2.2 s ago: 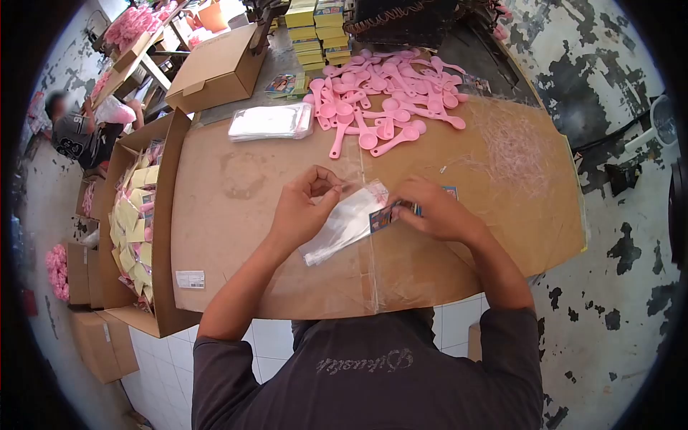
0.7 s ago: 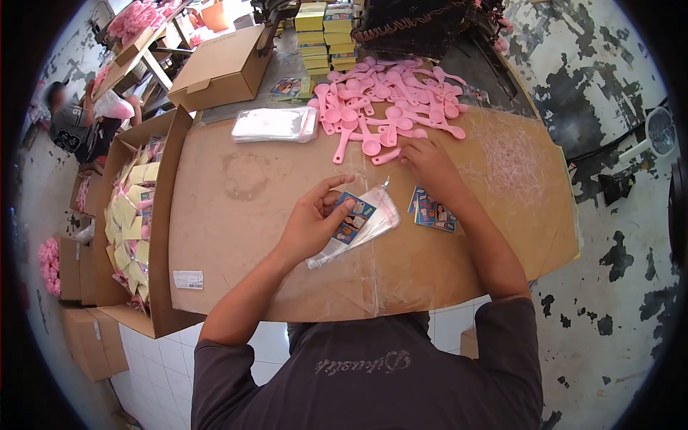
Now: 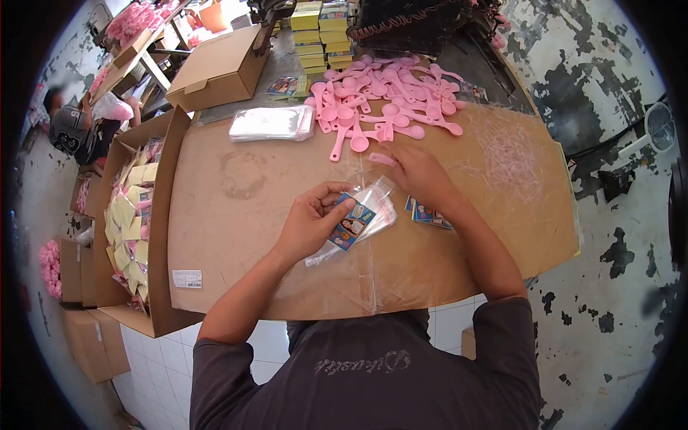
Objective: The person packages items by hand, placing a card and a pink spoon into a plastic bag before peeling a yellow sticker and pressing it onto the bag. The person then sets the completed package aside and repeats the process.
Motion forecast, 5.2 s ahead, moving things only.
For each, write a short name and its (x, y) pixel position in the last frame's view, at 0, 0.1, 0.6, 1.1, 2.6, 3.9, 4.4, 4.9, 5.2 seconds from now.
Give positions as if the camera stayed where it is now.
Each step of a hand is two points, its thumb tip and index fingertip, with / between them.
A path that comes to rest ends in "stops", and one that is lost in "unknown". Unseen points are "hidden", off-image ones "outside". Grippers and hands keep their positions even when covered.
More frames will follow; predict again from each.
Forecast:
picture card with yellow back: (350, 223) (350, 224) (350, 238) (352, 250) (363, 243) (368, 228) (374, 230) (373, 231) (368, 221)
clear plastic bag: (353, 218) (350, 221) (349, 232) (347, 239) (361, 240) (368, 224) (375, 229) (375, 230) (369, 220)
pink plastic spoon: (387, 161) (389, 167) (371, 185) (345, 240) hidden (370, 250) (381, 253) (379, 256) (279, 242)
left hand: (351, 203)/(354, 190) (353, 204)/(355, 191) (355, 205)/(360, 196) (357, 215)/(366, 198) (357, 216)/(362, 195) (352, 208)/(359, 199) (351, 209)/(360, 201) (356, 214)/(361, 201) (357, 212)/(361, 195)
right hand: (392, 163)/(384, 139) (392, 164)/(385, 135) (381, 181)/(378, 149) (379, 209)/(372, 204) (494, 186)/(491, 191) (387, 202)/(379, 196) (398, 208)/(390, 205) (393, 210)/(387, 200) (388, 229)/(378, 208)

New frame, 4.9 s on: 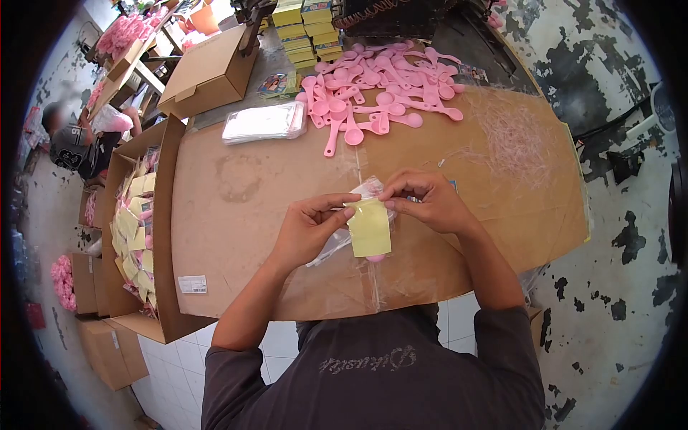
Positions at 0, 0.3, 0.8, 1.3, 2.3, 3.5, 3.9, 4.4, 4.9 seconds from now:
clear plastic bag: (370, 229) (363, 219) (121, 223) hidden hidden hidden hidden hidden hidden
pink plastic spoon: (375, 256) (272, 249) (118, 226) hidden hidden hidden hidden hidden hidden
picture card with yellow back: (432, 197) (432, 197) (432, 197) (428, 192) (367, 205) (339, 230) (343, 234) (349, 241) (363, 259)
clear plastic bag: hidden hidden (341, 222) (351, 223) (342, 227) (345, 226) (347, 231) (353, 232) (373, 244)
pink plastic spoon: hidden hidden hidden hidden hidden (391, 180) (387, 191) (353, 225) (371, 255)
left hand: (351, 213)/(356, 198) (349, 212)/(354, 192) (180, 227)/(197, 193) (353, 199)/(349, 191) (350, 205)/(349, 182) (346, 206)/(350, 189) (352, 214)/(356, 196) (354, 213)/(360, 202) (353, 224)/(362, 193)
right hand: (389, 206)/(382, 195) (385, 226)/(374, 205) (442, 194)/(441, 172) (447, 197)/(445, 184) (384, 197)/(370, 176) (413, 165)/(407, 154) (403, 170)/(397, 151) (381, 199)/(374, 192) (381, 222)/(377, 213)

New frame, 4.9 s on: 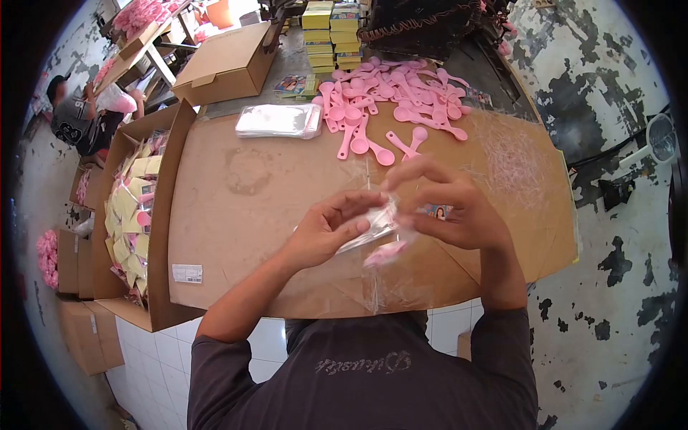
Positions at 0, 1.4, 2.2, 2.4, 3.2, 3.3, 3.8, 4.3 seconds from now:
picture card with yellow back: (385, 252) (366, 243) (380, 232) (382, 230) (383, 234) (384, 232) (373, 240) hidden
clear plastic bag: (386, 243) (367, 241) (381, 229) (383, 226) (383, 234) (384, 232) (372, 237) (137, 202)
pink plastic spoon: (385, 253) hidden hidden hidden (378, 259) (379, 261) (369, 270) (138, 203)
left hand: (368, 223)/(377, 196) (364, 216)/(369, 199) (364, 212)/(370, 202) (364, 211)/(370, 202) (362, 212)/(370, 205) (360, 213)/(368, 204) (347, 242)/(355, 225) (315, 202)/(314, 187)
right hand: (400, 221)/(398, 212) (506, 184)/(500, 186) (394, 214)/(387, 202) (401, 209)/(392, 203) (401, 214)/(393, 201) (401, 215)/(393, 196) (402, 232)/(392, 201) (446, 212)/(448, 195)

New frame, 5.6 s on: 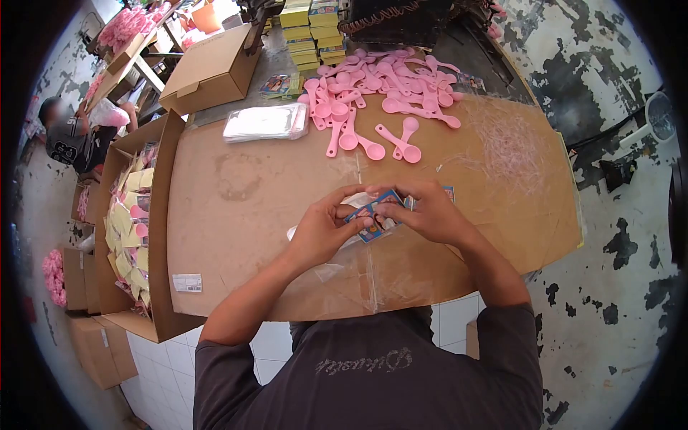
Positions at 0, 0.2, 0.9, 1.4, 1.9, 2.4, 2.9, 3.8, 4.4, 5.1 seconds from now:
picture card with yellow back: (376, 215) (363, 201) (342, 222) (347, 226) (348, 232) (346, 256) (384, 224) (357, 247) (359, 231) (369, 228)
clear plastic bag: (344, 242) (347, 230) (340, 225) (347, 226) (347, 229) (346, 245) (382, 220) (357, 243) (359, 229) (369, 224)
pink plastic spoon: (367, 144) (367, 144) (381, 141) (384, 161) (353, 215) (347, 245) (379, 216) (343, 267) (357, 261) (372, 253)
left hand: (370, 220)/(367, 186) (358, 211)/(353, 180) (347, 201)/(350, 183) (355, 209)/(353, 182) (357, 207)/(364, 194) (358, 221)/(366, 206) (377, 235)/(378, 193) (362, 222)/(365, 197) (350, 203)/(360, 188) (354, 208)/(362, 202)
right hand: (384, 206)/(374, 190) (386, 194)/(381, 185) (389, 148)/(381, 132) (387, 166)/(389, 118) (370, 193)/(368, 175) (367, 220)/(355, 209) (392, 202)/(386, 192) (399, 186)/(405, 179) (508, 161)/(509, 143) (385, 205)/(377, 199)

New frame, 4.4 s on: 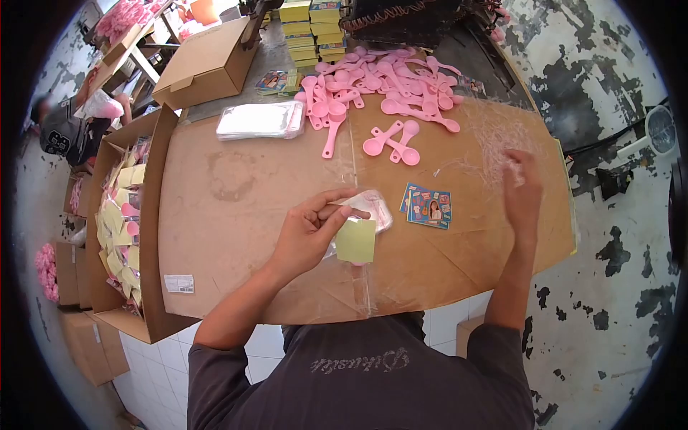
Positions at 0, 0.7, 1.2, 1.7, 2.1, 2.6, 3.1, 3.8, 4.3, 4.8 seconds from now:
picture card with yellow back: (356, 240) (365, 235) (371, 235) (369, 232) (361, 232) hidden hidden hidden hidden hidden
clear plastic bag: (356, 238) (366, 233) (374, 235) (371, 233) (361, 233) (123, 221) hidden hidden hidden hidden
pink plastic spoon: (353, 270) (369, 262) (377, 260) (376, 260) (368, 262) (120, 222) hidden hidden hidden hidden
picture card with yellow back: (430, 207) (430, 207) (430, 207) (430, 207) (430, 207) (429, 209) (441, 207) (395, 203) (358, 210) (357, 209)
left hand: (347, 210)/(357, 193) (350, 214)/(359, 208) (349, 221)/(360, 209) (354, 220)/(360, 207) (345, 233)/(347, 218) (282, 210)/(287, 189) (338, 206)/(337, 199) (353, 205)/(357, 209) (348, 207)/(353, 203) (349, 212)/(352, 200)
right hand: (507, 170)/(509, 152) (382, 212)/(373, 206) (395, 213)/(385, 209) (385, 214)/(376, 196) (389, 231)/(375, 202) (442, 210)/(444, 192) (450, 192)/(454, 180) (406, 195)/(402, 184) (386, 202)/(381, 186) (375, 196)/(374, 184)

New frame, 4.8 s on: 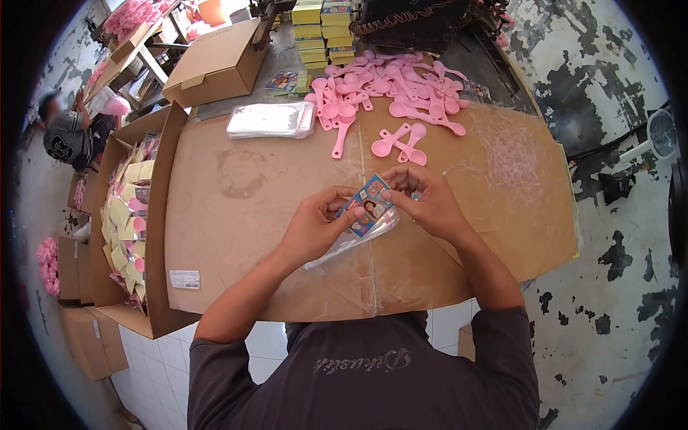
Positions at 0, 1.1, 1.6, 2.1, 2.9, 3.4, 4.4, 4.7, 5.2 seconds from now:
picture card with yellow back: (368, 205) (350, 215) (350, 242) (348, 244) (337, 260) (403, 188) (400, 242) (393, 245) (375, 252)
clear plastic bag: (348, 230) (344, 224) (351, 239) (351, 239) (341, 250) (403, 186) (396, 234) (391, 237) (375, 245)
pink plastic spoon: (391, 140) (393, 185) (380, 215) (378, 216) (345, 243) (400, 188) hidden hidden hidden
left hand: (358, 210)/(362, 199) (352, 200)/(354, 189) (364, 218)/(369, 215) (362, 213)/(366, 212) (354, 207)/(363, 199) (340, 194)/(340, 166) (380, 215)/(389, 192) (383, 219)/(393, 196) (376, 223)/(374, 185)
right hand: (384, 195)/(383, 183) (395, 186)/(389, 179) (382, 196)/(367, 182) (386, 187)/(368, 182) (367, 238)/(341, 224) (423, 180)/(418, 167) (394, 195)/(388, 183) (399, 188)/(393, 170) (386, 202)/(387, 191)

